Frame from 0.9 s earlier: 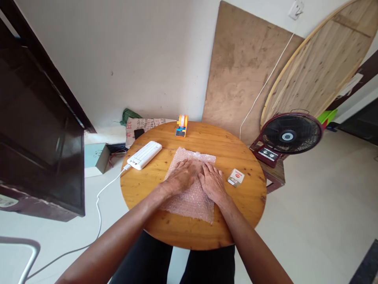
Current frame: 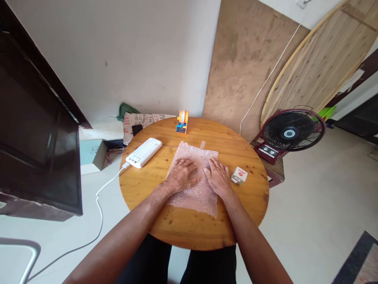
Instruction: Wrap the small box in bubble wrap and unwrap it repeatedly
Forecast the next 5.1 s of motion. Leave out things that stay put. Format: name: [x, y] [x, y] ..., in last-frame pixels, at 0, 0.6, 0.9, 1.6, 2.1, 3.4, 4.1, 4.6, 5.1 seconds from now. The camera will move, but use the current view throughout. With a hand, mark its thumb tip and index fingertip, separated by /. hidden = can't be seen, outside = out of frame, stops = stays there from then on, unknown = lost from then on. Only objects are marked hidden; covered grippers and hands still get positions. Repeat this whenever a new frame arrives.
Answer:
small white box with red logo: [239, 175] [239, 175] [239, 175] [239, 175] [239, 175] [239, 175] [226, 185] [190, 177] [201, 170]
left hand: [199, 179]/[198, 167] [199, 181]/[197, 167] [198, 180]/[198, 168] [199, 185]/[199, 170] [199, 186]/[199, 170] [199, 188]/[200, 169] [200, 187]/[200, 161] [198, 188]/[198, 169] [185, 172]/[192, 154]
right hand: [207, 168]/[209, 159] [210, 168]/[211, 160] [210, 168]/[211, 160] [211, 168]/[212, 161] [213, 169]/[213, 161] [215, 168]/[212, 160] [227, 194]/[225, 178] [193, 181]/[187, 168] [202, 176]/[202, 166]

